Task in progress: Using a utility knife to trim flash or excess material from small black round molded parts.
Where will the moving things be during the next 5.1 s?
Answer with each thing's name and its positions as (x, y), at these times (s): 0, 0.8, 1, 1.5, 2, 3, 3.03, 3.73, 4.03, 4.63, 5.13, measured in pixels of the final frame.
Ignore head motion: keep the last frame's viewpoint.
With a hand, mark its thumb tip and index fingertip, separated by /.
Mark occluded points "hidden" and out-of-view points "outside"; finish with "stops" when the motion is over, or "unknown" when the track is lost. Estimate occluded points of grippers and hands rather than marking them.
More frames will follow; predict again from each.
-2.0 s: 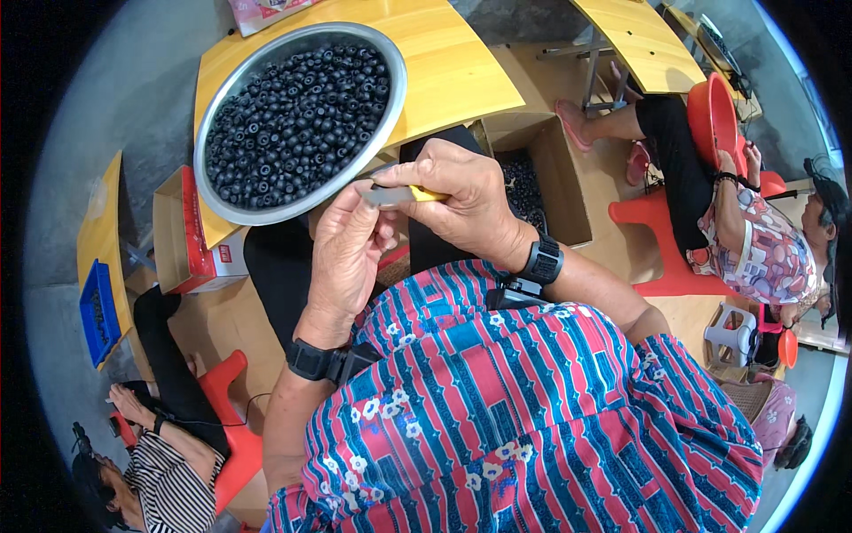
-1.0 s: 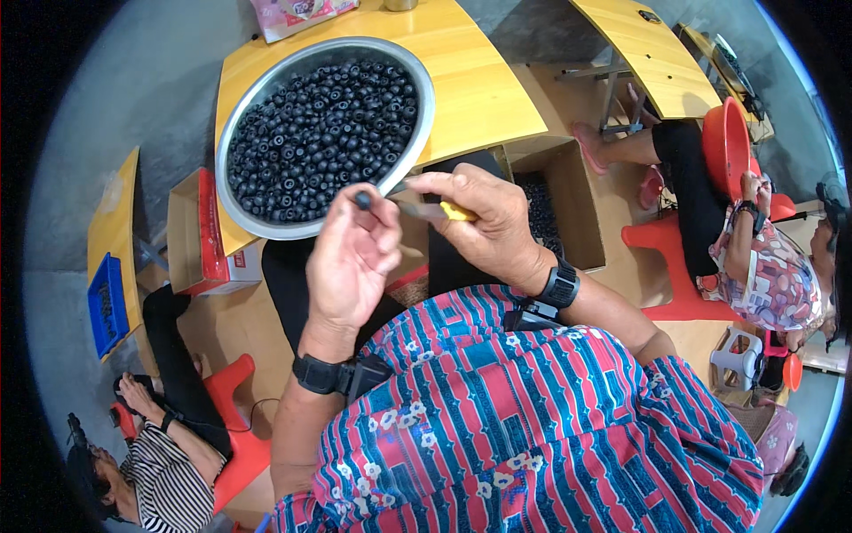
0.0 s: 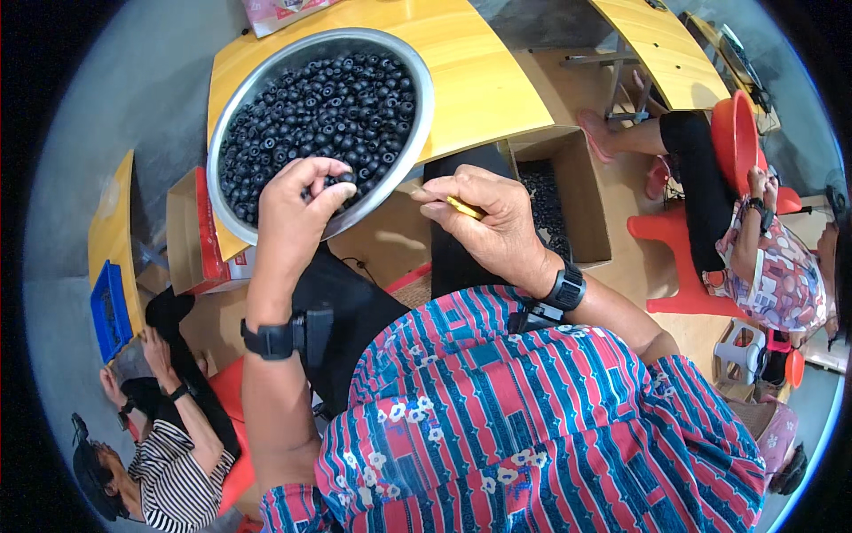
yellow utility knife: (451, 203) (432, 204) (431, 198) (425, 224) (424, 232) (428, 175) (430, 174) (431, 220) (429, 242) (435, 255) (427, 235)
small black round part: (345, 180) (405, 215) (402, 208) (386, 218) (387, 229) (398, 236) (397, 235) (394, 229) (396, 222) (389, 219) (396, 232)
left hand: (345, 195)/(340, 177) (389, 212)/(406, 205) (383, 205)/(402, 201) (370, 217)/(391, 215) (366, 229)/(391, 226) (371, 223)/(398, 231) (371, 223)/(398, 232) (376, 224)/(398, 198) (372, 219)/(393, 198) (370, 217)/(395, 206) (377, 232)/(402, 227)
right hand: (432, 212)/(421, 195) (420, 233)/(407, 203) (417, 221)/(406, 193) (416, 244)/(423, 219) (412, 256)/(427, 227) (429, 189)/(439, 184) (430, 189)/(439, 185) (413, 238)/(396, 209) (422, 236)/(401, 216) (419, 252)/(419, 235) (415, 255)/(439, 230)

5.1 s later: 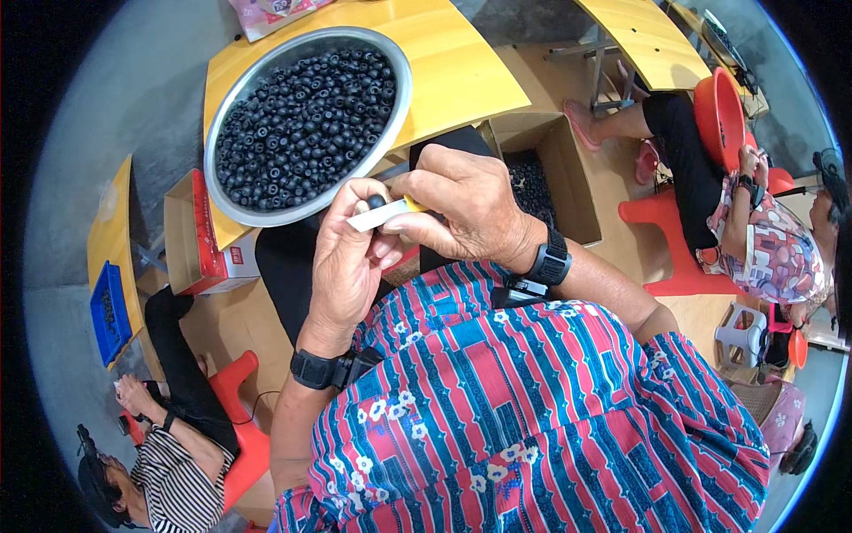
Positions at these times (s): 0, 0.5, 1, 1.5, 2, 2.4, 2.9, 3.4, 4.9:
yellow utility knife: (405, 205) (404, 207) (404, 211) (421, 175) (411, 221) (415, 218) (422, 183) (413, 187) (402, 212)
right hand: (395, 225)/(417, 200) (395, 226)/(415, 201) (395, 229)/(416, 205) (397, 200)/(399, 175) (401, 216)/(381, 191) (404, 214)/(384, 192) (398, 209)/(391, 182) (397, 211)/(386, 188) (395, 230)/(413, 205)

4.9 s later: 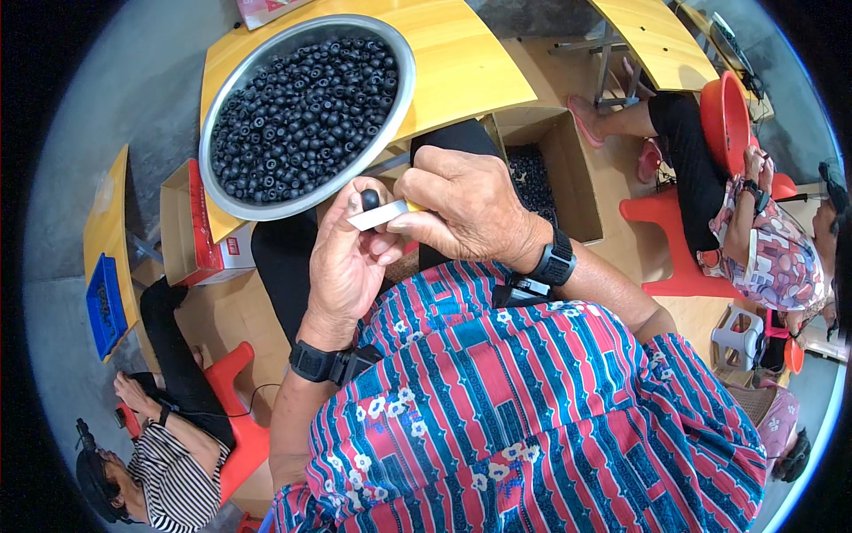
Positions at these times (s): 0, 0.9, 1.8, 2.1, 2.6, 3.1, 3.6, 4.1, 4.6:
yellow utility knife: (405, 207) (403, 200) (412, 213) (423, 226) (442, 184) (430, 184) (427, 170) (409, 167) (407, 165)
small black round part: hidden hidden hidden hidden hidden hidden (362, 182) (386, 177) (364, 179)
left hand: (346, 191)/(373, 201) (349, 189)/(373, 205) (359, 189)/(381, 177) (360, 188)/(380, 183) (317, 138)/(331, 127) (324, 153)/(322, 135) (346, 167)/(363, 174) (365, 175)/(378, 168) (345, 173)/(367, 177)
right hand: (396, 225)/(416, 199) (396, 216)/(416, 196) (400, 207)/(383, 183) (403, 212)/(397, 193) (419, 183)/(416, 171) (414, 187)/(408, 174) (396, 182)/(385, 154) (386, 193)/(382, 159) (403, 172)/(403, 166)

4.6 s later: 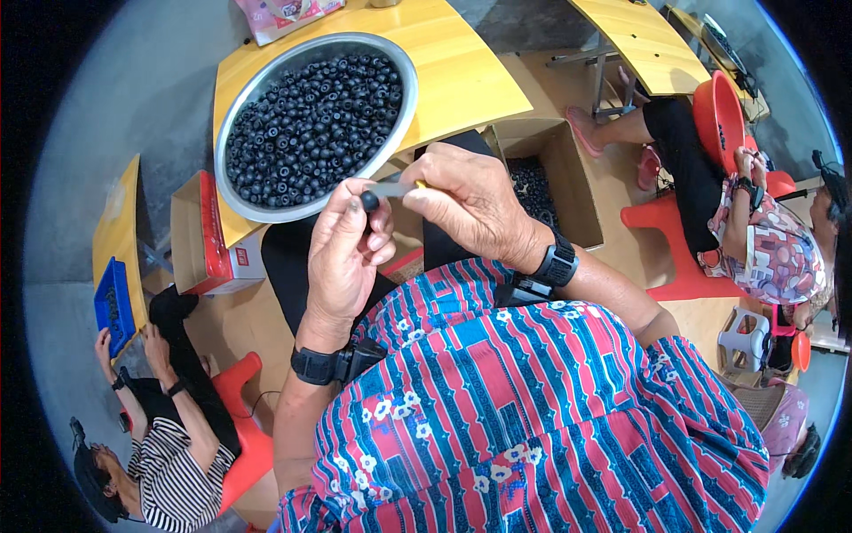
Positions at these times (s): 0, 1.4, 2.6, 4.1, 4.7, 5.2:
yellow utility knife: (413, 188) (407, 210) stops
left hand: (350, 195)/(373, 199) (357, 207)/(378, 211) stops
right hand: (409, 196)/(410, 188) (398, 230)/(410, 206) stops

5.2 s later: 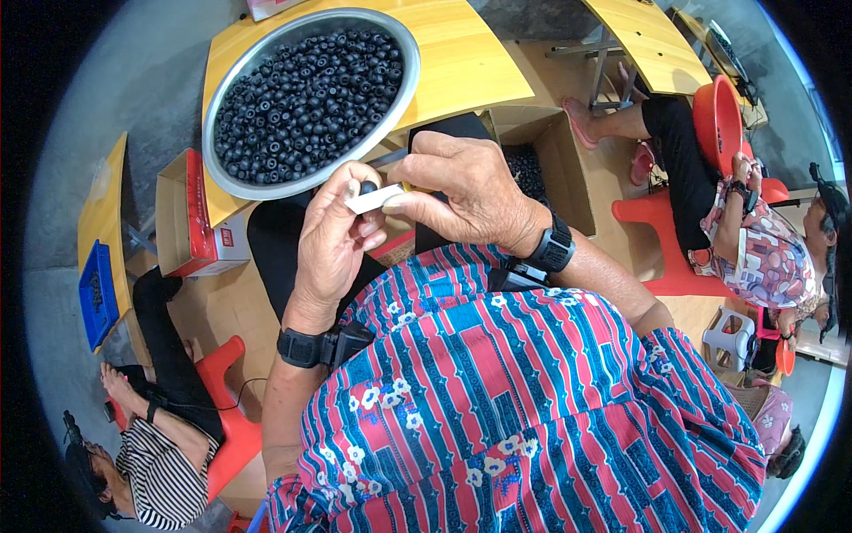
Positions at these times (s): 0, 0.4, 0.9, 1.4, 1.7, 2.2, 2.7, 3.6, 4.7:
yellow utility knife: (401, 188) (415, 158) (409, 188) (410, 192) (423, 189) (422, 199) (429, 203) (426, 165) (419, 174)
small black round part: (369, 188) (368, 184) (377, 174) (380, 184) (384, 177) (390, 186) (382, 184) hidden hidden
left hand: (345, 176)/(373, 194) (349, 179)/(376, 179) (361, 183)/(377, 166) (369, 191)/(372, 179) (368, 188)/(379, 179) (375, 190)/(384, 182) (367, 184)/(385, 181) (267, 148)/(311, 129) (313, 131)/(307, 116)
right hand: (393, 207)/(406, 187) (391, 187)/(396, 156) (402, 189)/(386, 163) (395, 194)/(381, 173) (400, 187)/(391, 163) (405, 202)/(392, 172) (403, 219)/(411, 191) (417, 174)/(427, 171) (411, 183)/(419, 178)

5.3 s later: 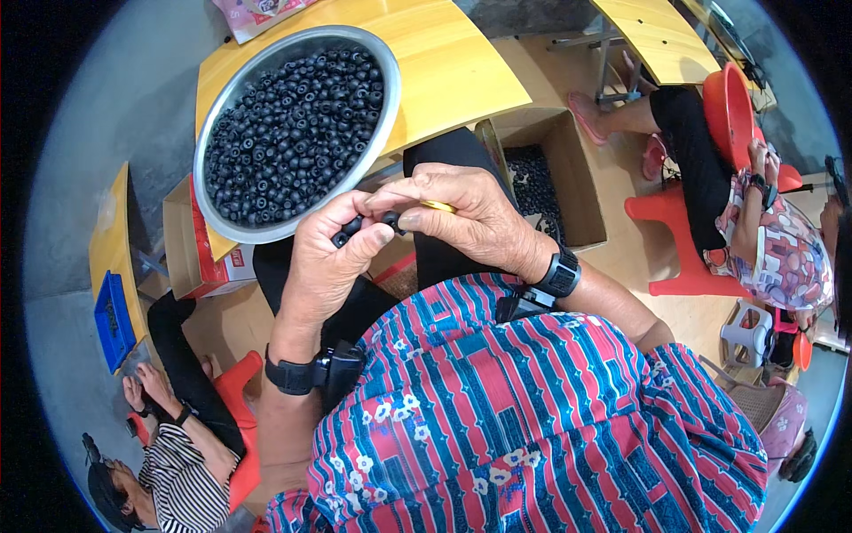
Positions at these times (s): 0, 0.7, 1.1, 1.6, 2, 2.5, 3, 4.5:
yellow utility knife: (427, 204) (420, 194) (407, 219) (406, 219) (406, 218) (406, 215) (428, 179) hidden
small black round part: (390, 220) (377, 214) (370, 216) (374, 216) (375, 215) stops
left hand: (388, 227)/(386, 218) (360, 210)/(382, 205) stops
right hand: (402, 228)/(376, 200) (402, 222)/(400, 193) (398, 237)/(406, 214) (397, 239)/(407, 213) (397, 239)/(415, 218) (394, 231)/(414, 215) (403, 204)/(399, 185) unknown

